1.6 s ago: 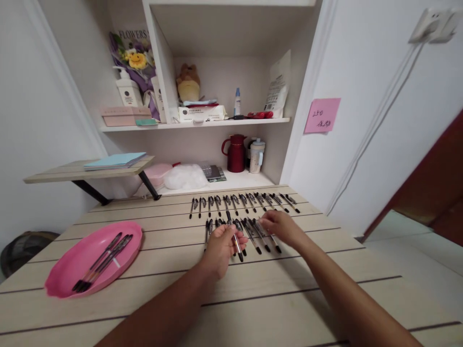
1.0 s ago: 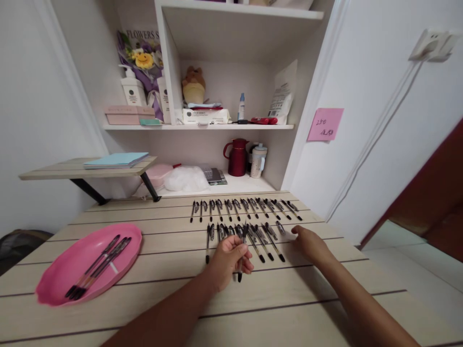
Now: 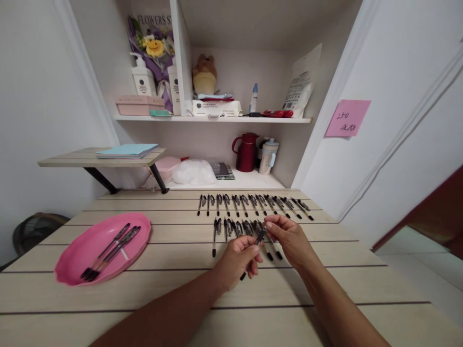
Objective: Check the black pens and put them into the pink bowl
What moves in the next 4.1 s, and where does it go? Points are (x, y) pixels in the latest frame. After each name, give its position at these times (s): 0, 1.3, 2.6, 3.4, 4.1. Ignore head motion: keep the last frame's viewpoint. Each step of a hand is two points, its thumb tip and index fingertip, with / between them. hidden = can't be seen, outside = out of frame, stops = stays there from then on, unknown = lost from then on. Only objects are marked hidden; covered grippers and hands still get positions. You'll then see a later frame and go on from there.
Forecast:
black pen: (255, 249) (258, 245) (257, 246) (255, 245) (258, 235)
right hand: (267, 224)/(266, 221) (270, 228)/(263, 229) (270, 228)/(264, 229) (288, 217)/(292, 220) (271, 215)/(275, 218)

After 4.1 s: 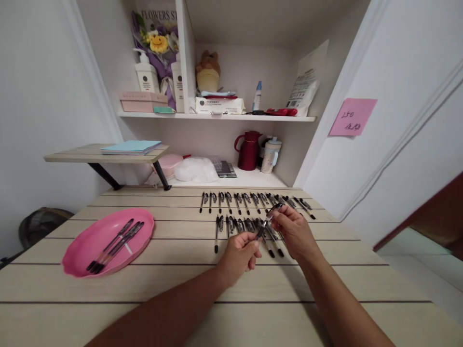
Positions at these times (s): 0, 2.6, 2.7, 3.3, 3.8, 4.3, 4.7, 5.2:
black pen: (260, 232) hidden (116, 246) stops
black pen: (275, 243) (275, 243) (275, 243) (292, 245) (250, 267) (246, 272) (249, 279) (248, 278)
left hand: (260, 243)/(260, 244) (150, 217)/(148, 217) (178, 220)/(180, 219) (271, 272)/(273, 272) (239, 234)/(239, 238) (242, 238)/(240, 243) (248, 242)/(246, 247) (254, 248)/(252, 253)

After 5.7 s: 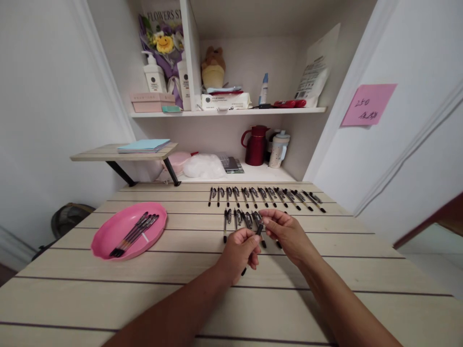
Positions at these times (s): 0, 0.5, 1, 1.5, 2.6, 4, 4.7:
black pen: (253, 246) (254, 236) (254, 235) (255, 235) (254, 236) (257, 228) (258, 228)
right hand: (264, 220)/(261, 215) (262, 220)/(259, 220) (264, 223)/(264, 224) (264, 225)/(262, 223) (263, 225)/(260, 223) (266, 211)/(271, 209) (263, 217)/(263, 212)

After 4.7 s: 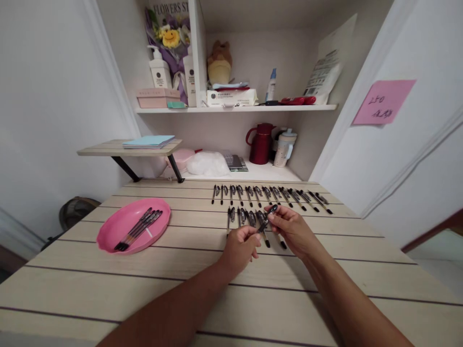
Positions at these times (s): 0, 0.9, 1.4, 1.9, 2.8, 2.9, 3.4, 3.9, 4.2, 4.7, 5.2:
black pen: (262, 227) (247, 210) (140, 221) (140, 229) stops
black pen: (280, 238) (280, 238) (280, 238) (280, 238) (275, 217) (259, 227) (262, 247) (261, 250) (265, 242) (264, 238) (262, 237)
left hand: (261, 236)/(261, 239) (247, 219)/(247, 217) (140, 219)/(142, 221) (182, 210)/(183, 207) (257, 233)/(258, 230) (252, 224)/(253, 224) (257, 232)/(255, 239) (263, 241)/(266, 246) (265, 244)/(270, 248) (262, 242)/(267, 247) (261, 241)/(265, 251)
right hand: (268, 216)/(267, 211) (278, 211)/(273, 209) (281, 214)/(281, 217) unknown

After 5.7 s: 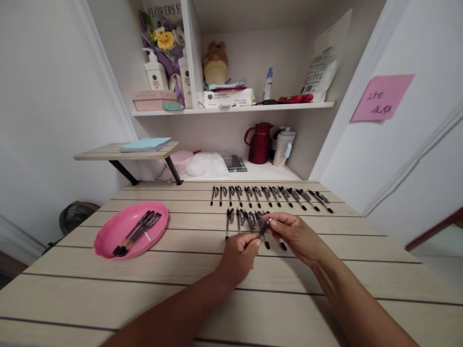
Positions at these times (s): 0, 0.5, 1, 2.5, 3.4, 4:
left hand: (260, 241)/(264, 253) (264, 244)/(267, 242) (264, 243)/(267, 243) (260, 242)/(264, 242) (258, 238)/(260, 241) (257, 237)/(260, 245)
right hand: (271, 224)/(264, 220) (271, 223)/(265, 220) (269, 225)/(267, 224) (274, 217)/(269, 213) (273, 207)/(271, 202) (258, 226)/(261, 226)

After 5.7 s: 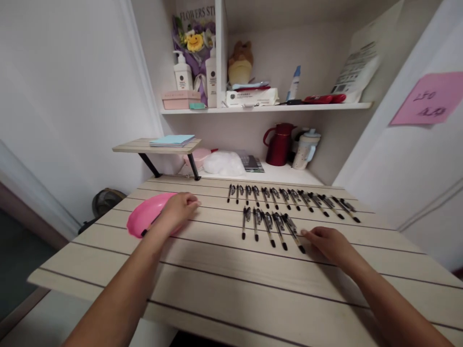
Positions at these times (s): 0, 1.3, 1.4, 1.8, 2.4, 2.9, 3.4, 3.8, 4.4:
black pen: (294, 234) (278, 252) (279, 253) (282, 248) (281, 246) (284, 239) stops
left hand: (199, 205)/(198, 209) (284, 236)/(282, 241) (286, 237)/(283, 243) (291, 242)/(290, 248) (290, 242)/(289, 249) (288, 241)/(287, 248) stops

